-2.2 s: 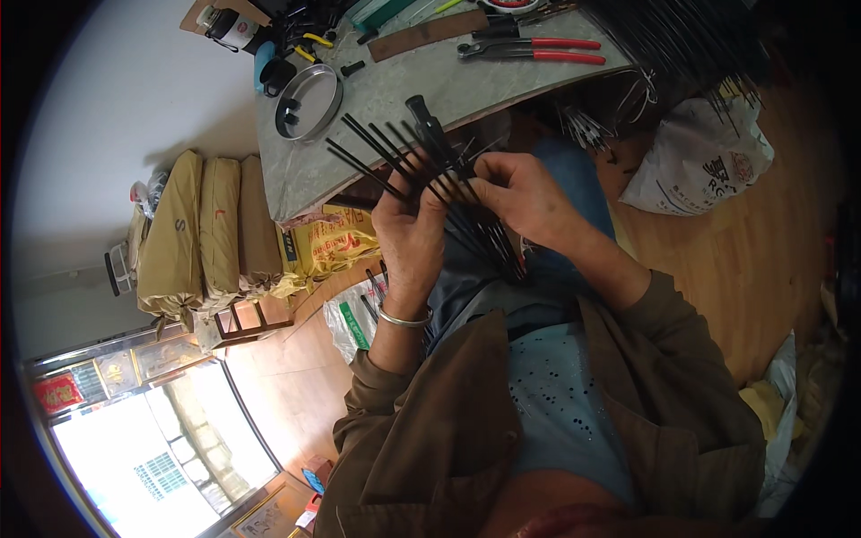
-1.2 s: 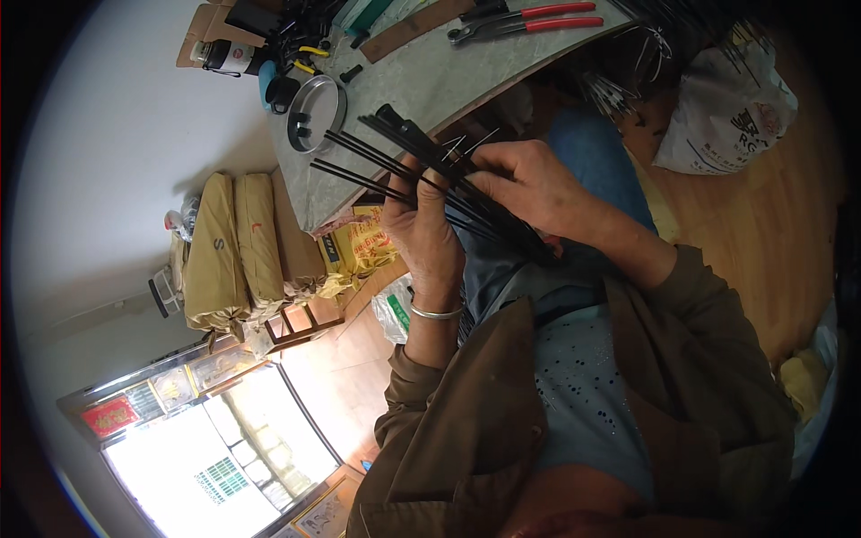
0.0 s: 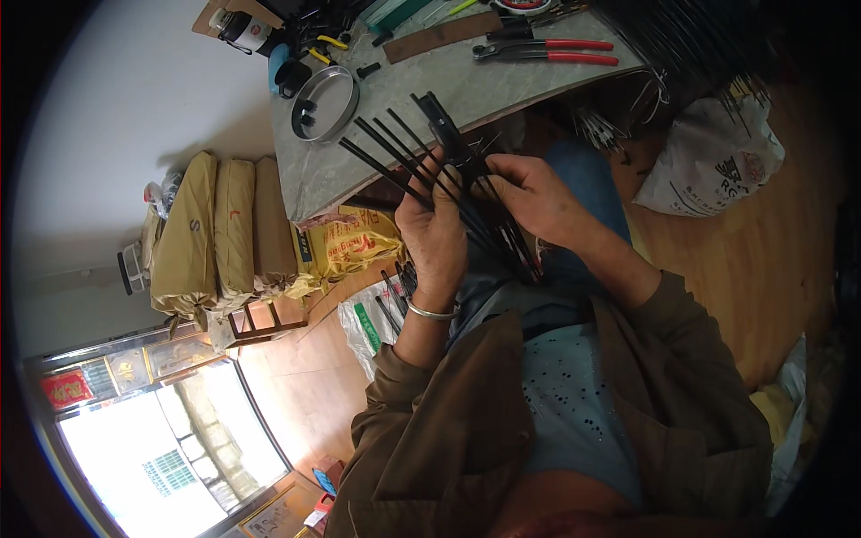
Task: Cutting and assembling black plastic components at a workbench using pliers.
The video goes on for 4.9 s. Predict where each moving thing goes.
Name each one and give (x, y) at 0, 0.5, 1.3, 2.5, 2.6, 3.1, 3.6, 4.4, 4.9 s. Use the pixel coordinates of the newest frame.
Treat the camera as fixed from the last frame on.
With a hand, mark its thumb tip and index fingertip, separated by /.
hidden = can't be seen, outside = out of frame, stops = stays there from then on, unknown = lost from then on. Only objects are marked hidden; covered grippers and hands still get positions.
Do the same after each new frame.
left hand: (446, 175)/(440, 151) (465, 174)/(451, 148) (460, 175)/(447, 150) unknown

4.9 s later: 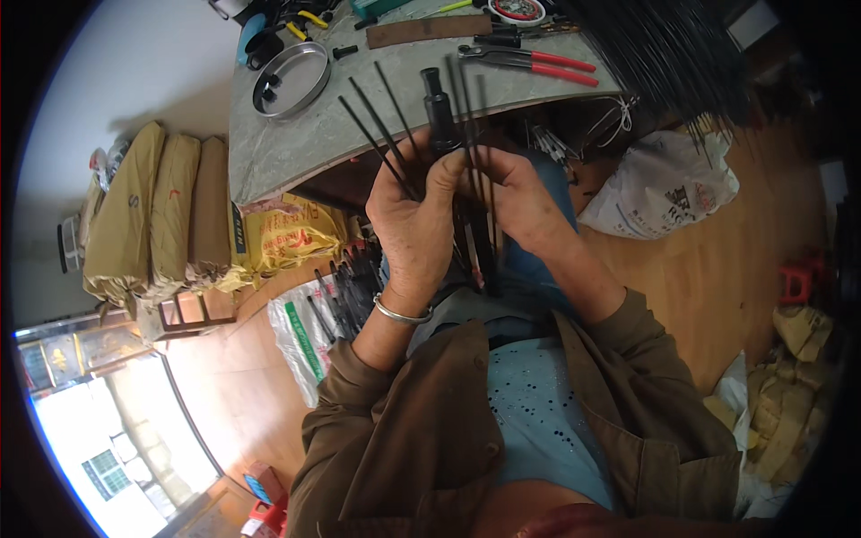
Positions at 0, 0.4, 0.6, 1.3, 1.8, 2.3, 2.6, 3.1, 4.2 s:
black umbrella rib and shaft assembly: (457, 182) (429, 190) (424, 197) (416, 200) (412, 200) (414, 197) (411, 195) (417, 205) (428, 196)
left hand: (445, 155)/(433, 137) (409, 171)/(400, 149) (408, 170)/(396, 148) (398, 177)/(388, 155) (388, 180)/(383, 160) (400, 170)/(403, 148) (394, 169)/(396, 151) (413, 176)/(412, 155) (408, 158)/(439, 141)
right hand: (456, 171)/(448, 176) (433, 188)/(442, 185) (430, 199)/(449, 194) (419, 194)/(440, 208) (418, 200)/(438, 212) (417, 198)/(439, 208) (421, 198)/(440, 208) (425, 198)/(447, 212) (428, 191)/(426, 149)

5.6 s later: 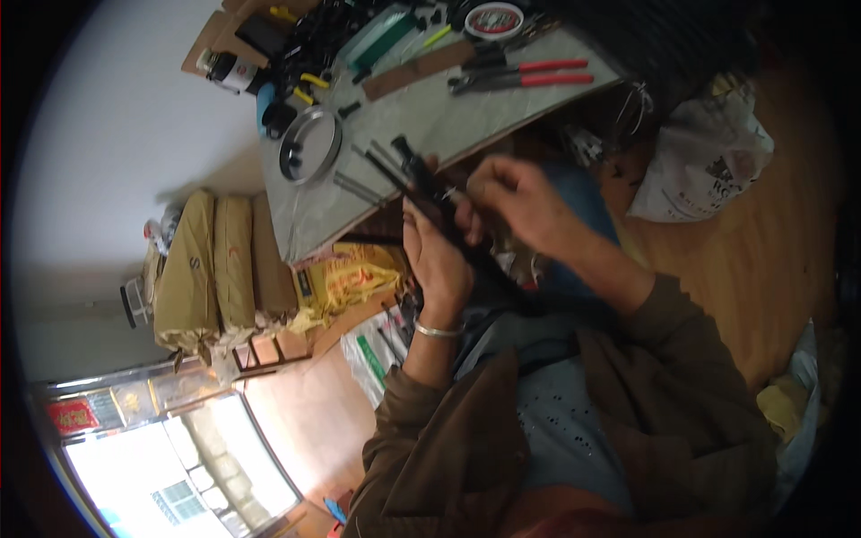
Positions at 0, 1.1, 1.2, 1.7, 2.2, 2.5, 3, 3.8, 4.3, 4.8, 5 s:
red-handled end-cutting pliers: (521, 75) (528, 181) (529, 178) (521, 191) (537, 226) (536, 227) (539, 221) (559, 243) (548, 258) (554, 240) (560, 207)
left hand: (407, 193)/(435, 160) (398, 200)/(444, 188) (399, 202)/(444, 190) (399, 198)/(446, 189) (404, 204)/(456, 196) (403, 208)/(456, 198) (398, 213)/(458, 200) (406, 200)/(475, 197) (402, 196)/(471, 195) (407, 197)/(475, 197) (411, 199)/(476, 196)
right hand: (470, 188)/(470, 197) (554, 180)/(547, 164) (559, 178)/(549, 165) (560, 187)/(552, 175) (572, 244)/(561, 238) (568, 256)/(559, 249) (583, 285)/(574, 276) (567, 257)/(578, 277) (550, 274)/(580, 299) (566, 261)/(597, 280) (583, 233)/(607, 217)

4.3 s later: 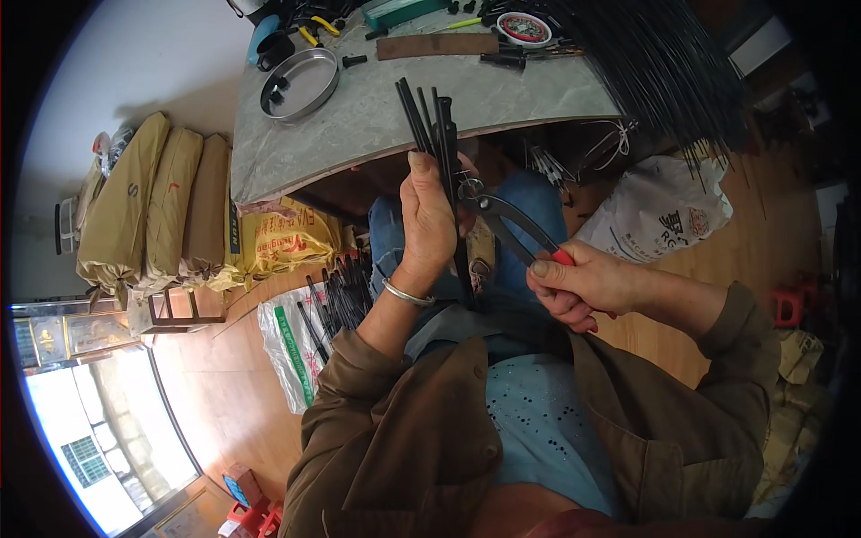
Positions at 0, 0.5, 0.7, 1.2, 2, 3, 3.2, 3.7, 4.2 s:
red-handled end-cutting pliers: (538, 247) (553, 230) (560, 203) (552, 187) (551, 179) (539, 214) (533, 217) (534, 226) (525, 247)
left hand: (408, 150)/(469, 173) (415, 152)/(473, 176) (421, 154)/(474, 174) (388, 150)/(455, 173) (396, 148)/(461, 173) (406, 145)/(464, 170) (406, 144)/(465, 170) (401, 143)/(473, 167) (358, 159)/(468, 166)
right hand: (532, 265)/(553, 296) (557, 254)/(577, 279) (573, 233)/(595, 226) (586, 207)/(593, 184) (582, 196)/(587, 171) (555, 241)/(575, 217) (543, 245)/(563, 221) (544, 258)/(552, 237) (535, 302)/(531, 273)

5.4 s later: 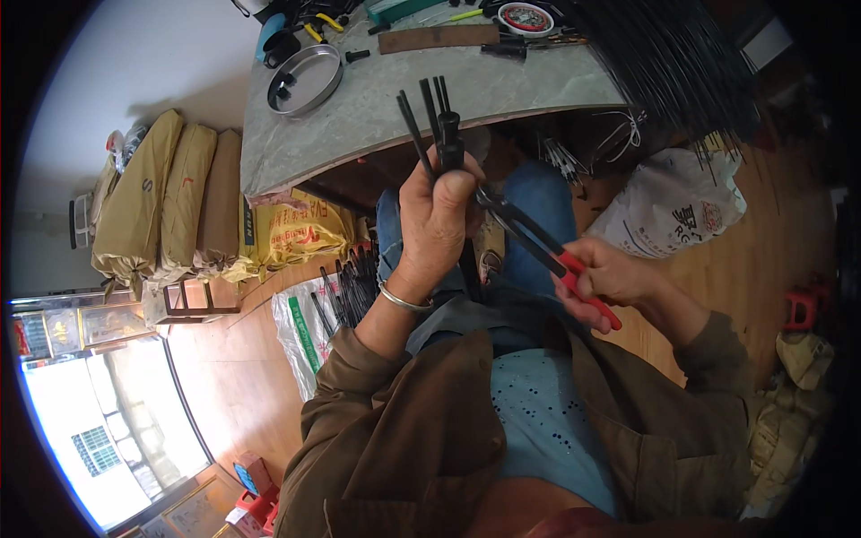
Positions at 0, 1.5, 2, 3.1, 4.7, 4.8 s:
black umbrella rib and shaft assembly: (457, 198) (430, 188) (436, 186) (433, 177) (430, 150) (434, 155)
red-handled end-cutting pliers: (548, 253) (512, 241) (530, 200) (528, 218) (530, 2) outside
left hand: (458, 170)/(476, 175) (410, 145)/(451, 162) (413, 139)/(459, 168) (402, 135)/(460, 173) (408, 107)/(449, 131) (410, 110)/(452, 134)
right hand: (573, 286)/(557, 279) (528, 261)/(526, 287) (543, 229)/(541, 213) (527, 227)/(534, 264) (534, 11)/(541, 4) (531, 10)/(539, 9)

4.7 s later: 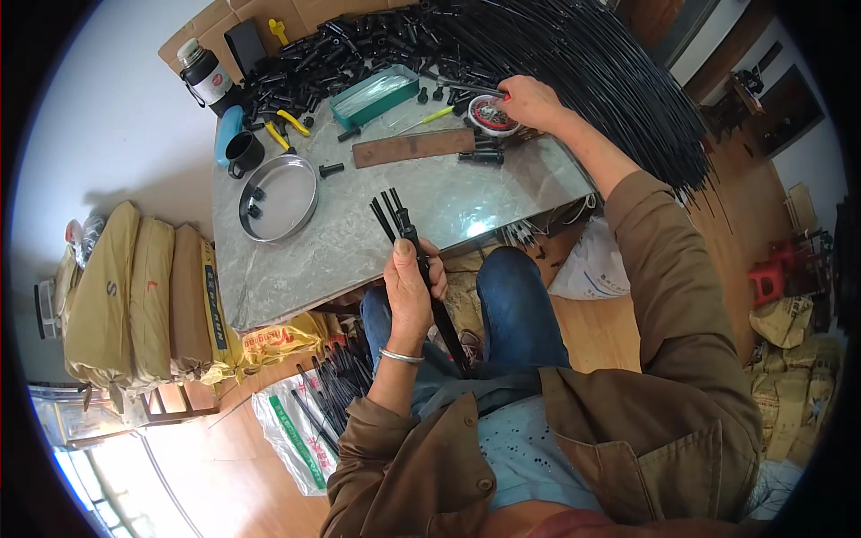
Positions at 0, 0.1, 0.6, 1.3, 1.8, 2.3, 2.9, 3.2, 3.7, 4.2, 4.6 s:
black umbrella rib and shaft assembly: (426, 281) (433, 287) (440, 323) (467, 338) (447, 333) (444, 330) (442, 332) (439, 335) (438, 334) (444, 331) (429, 327)
red-handled end-cutting pliers: (492, 91) (492, 89) (502, 237) (480, 251) (497, 271) (492, 269) (492, 277) (493, 281) (490, 285) (503, 290) (545, 343)
left hand: (401, 242)/(438, 256) (406, 247)/(443, 261) (412, 300)/(447, 275) (444, 320)/(466, 307) (420, 300)/(448, 274) (422, 292)/(455, 281) (420, 297)/(451, 285) (421, 300)/(454, 287) (418, 299)/(452, 283) (423, 297)/(457, 294) (401, 285)/(454, 296)
right hand: (498, 102)/(502, 92) (497, 103)/(502, 99) (481, 251)/(488, 276) (460, 268)/(458, 264) (463, 299)/(454, 297) (460, 296)/(451, 294) (459, 301)/(450, 299) (458, 303)/(448, 298) (458, 307)/(450, 301) (462, 308)/(460, 292) (533, 362)/(515, 346)

